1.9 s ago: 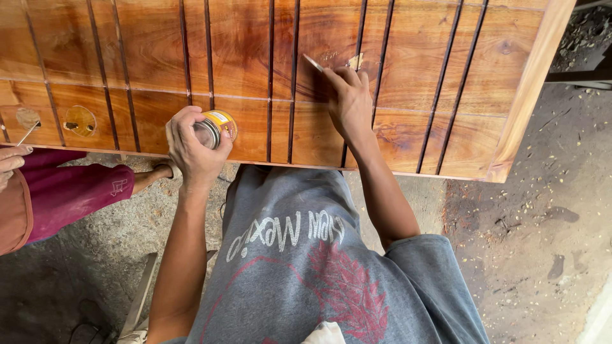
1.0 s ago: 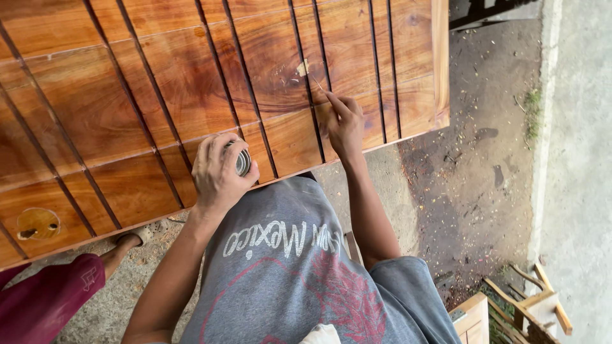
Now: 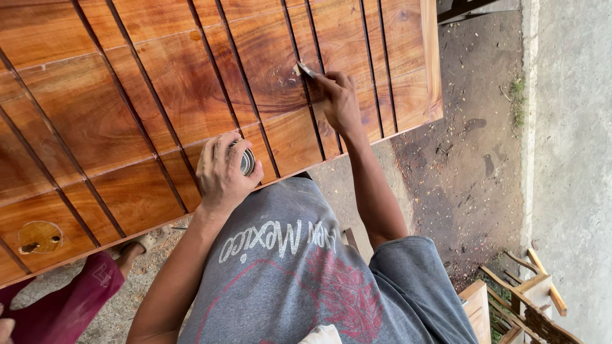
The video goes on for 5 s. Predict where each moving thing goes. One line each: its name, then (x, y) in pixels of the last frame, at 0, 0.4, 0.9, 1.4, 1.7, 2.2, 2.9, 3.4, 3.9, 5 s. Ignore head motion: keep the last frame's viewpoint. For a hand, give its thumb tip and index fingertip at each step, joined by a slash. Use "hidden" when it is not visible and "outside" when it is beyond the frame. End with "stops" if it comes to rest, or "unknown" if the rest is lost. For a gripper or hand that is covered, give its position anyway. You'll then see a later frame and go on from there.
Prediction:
small yellow-labelled tin can: (244, 160) (241, 158) (249, 156) (253, 152) (254, 140) (277, 137) (364, 75) stops
round metal can lid: (242, 161) (239, 161) (233, 152) (241, 153) (248, 151) (270, 150) (362, 86) stops
small knife with dark handle: (312, 75) (314, 84) (274, 159) (318, 149) (413, 71) (422, 16) (418, 13) (422, 7) outside (417, 0)
left hand: (255, 159)/(246, 142) (258, 160)/(240, 150) (243, 158)/(225, 133) (261, 152)/(241, 134) (259, 147)/(251, 134) (280, 152)/(265, 141) (367, 85)/(364, 66) stops
right hand: (329, 88)/(316, 71) (329, 94)/(325, 88) (292, 167)/(289, 160) (327, 155)/(323, 142) (420, 82)/(420, 70) (433, 31)/(429, 16) (430, 30)/(424, 12) (434, 22)/(428, 6) (432, 9)/outside (431, 7)/outside

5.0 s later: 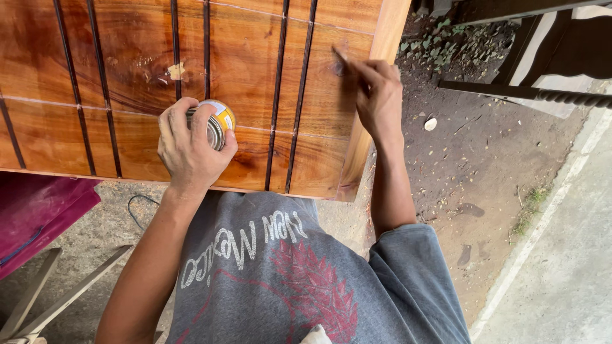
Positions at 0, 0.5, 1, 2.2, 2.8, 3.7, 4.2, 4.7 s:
small yellow-labelled tin can: (215, 119) (216, 121) (218, 120) (218, 120) (217, 123) (206, 133) (212, 131) (233, 127)
round metal can lid: (206, 129) (206, 130) (207, 130) (208, 129) (208, 130) (205, 134) (210, 130) (215, 121)
small knife with dark handle: (346, 60) (360, 78) (341, 93) (362, 84) (340, 117) (307, 191) (353, 198) (465, 158)
left hand: (225, 130)/(210, 109) (225, 130)/(210, 109) (225, 130)/(212, 109) (222, 131)/(211, 113) (222, 132)/(212, 114) (225, 133)/(202, 118) (230, 128)/(212, 109) (228, 115)/(217, 115)
right hand: (362, 76)/(354, 59) (372, 95)/(365, 80) (354, 116)/(348, 93) (366, 107)/(367, 90) (351, 128)/(345, 117) (313, 202)/(311, 189) (359, 208)/(359, 196) (466, 170)/(469, 155)

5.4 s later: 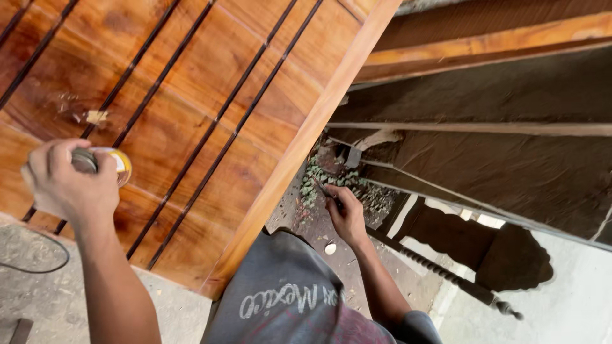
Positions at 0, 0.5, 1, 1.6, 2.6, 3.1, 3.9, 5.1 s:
small yellow-labelled tin can: (109, 165) (105, 156) (154, 146) (284, 87) (282, 83) (279, 85) (277, 92) (279, 80)
round metal can lid: (82, 161) (74, 153) (128, 147) (281, 94) (279, 88) (277, 90) (276, 94) (277, 89)
small knife with dark handle: (327, 194) (355, 118) (349, 68) (374, 95) (359, 68) (335, 51) (328, 46) outside
left hand: (88, 162)/(86, 155) (85, 158)/(69, 147) (153, 144)/(116, 134) (293, 96)/(277, 70) (290, 89)/(274, 66) (291, 90)/(271, 66) (290, 87)/(269, 72) (288, 87)/(274, 71)
right hand: (329, 200)/(327, 187) (359, 126)/(357, 114) (355, 85)/(353, 66) (386, 106)/(384, 95) (373, 75)/(364, 65) (353, 54)/(342, 48) (350, 47)/(335, 42) (389, 5)/outside

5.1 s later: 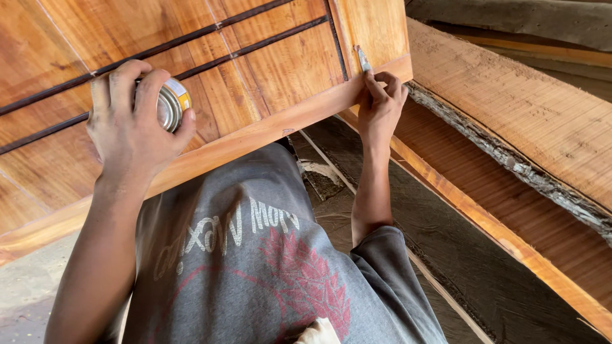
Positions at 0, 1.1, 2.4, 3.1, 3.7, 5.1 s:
small yellow-labelled tin can: (171, 99) (170, 100) (167, 101) (170, 103) (172, 104) (114, 153)
round metal can lid: (162, 108) (160, 108) (160, 108) (160, 110) (162, 111) (92, 171)
small knife with dark handle: (365, 65) outside outside outside outside (284, 78)
left hand: (184, 111)/(165, 86) (185, 106)/(163, 85) (180, 105)/(163, 85) (179, 103)/(163, 83) (178, 103)/(160, 83) (128, 173)/(58, 145)
right hand: (371, 88)/(369, 73) (380, 2)/outside outside outside outside (295, 100)/(288, 77)

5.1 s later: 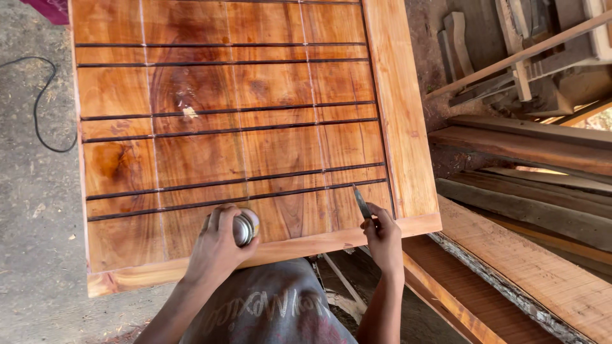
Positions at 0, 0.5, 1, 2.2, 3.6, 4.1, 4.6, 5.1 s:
small yellow-labelled tin can: (246, 225) (210, 232) (210, 232) (220, 227) (220, 226) (221, 225) (219, 227) (210, 233)
round metal can lid: (240, 230) (146, 249) (120, 284) (216, 232) (216, 231) (216, 230) (215, 232) (208, 237)
small knife with dark handle: (363, 205) (233, 236) (201, 240) (338, 137) (331, 144) (324, 150) (323, 139) (286, 184)
left hand: (255, 239)/(236, 209) (179, 253)/(136, 229) (148, 290)/(112, 264) (237, 233)/(218, 211) (231, 227)/(215, 215) (231, 226)/(215, 215) (230, 228)/(215, 215) (225, 234)/(204, 221)
right hand: (368, 220)/(366, 205) (249, 246)/(241, 230) (209, 246)/(208, 239) (344, 144)/(335, 135) (342, 145)/(331, 141) (341, 155)/(329, 150) (338, 147)/(327, 142) (296, 188)/(291, 178)

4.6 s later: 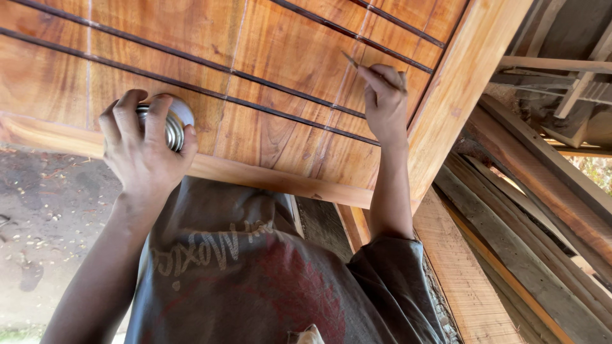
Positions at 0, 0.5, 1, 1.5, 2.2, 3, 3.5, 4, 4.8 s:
small yellow-labelled tin can: (171, 118) (149, 128) (69, 126) (36, 127) (105, 125) (89, 132) (73, 141) (92, 142) outside
round metal can lid: (162, 128) (149, 133) (54, 132) (48, 138) (79, 141) (68, 152) (62, 169) (92, 147) outside
small knife with dark handle: (356, 65) (280, 106) (120, 146) (129, 146) (110, 135) (127, 138) (84, 126) (90, 126) outside
left hand: (186, 129)/(168, 105) (175, 137)/(147, 109) (86, 142)/(45, 108) (85, 154)/(38, 113) (113, 164)/(76, 111) (105, 168)/(49, 116) (100, 184)/(32, 130) (109, 157)/(73, 112) outside
right hand: (368, 87)/(358, 72) (291, 117)/(291, 101) (133, 156)/(117, 140) (137, 151)/(116, 140) (133, 152)/(128, 138) (143, 148)/(133, 127) (100, 135)/(88, 116) (110, 139)/(100, 121) (23, 133)/outside

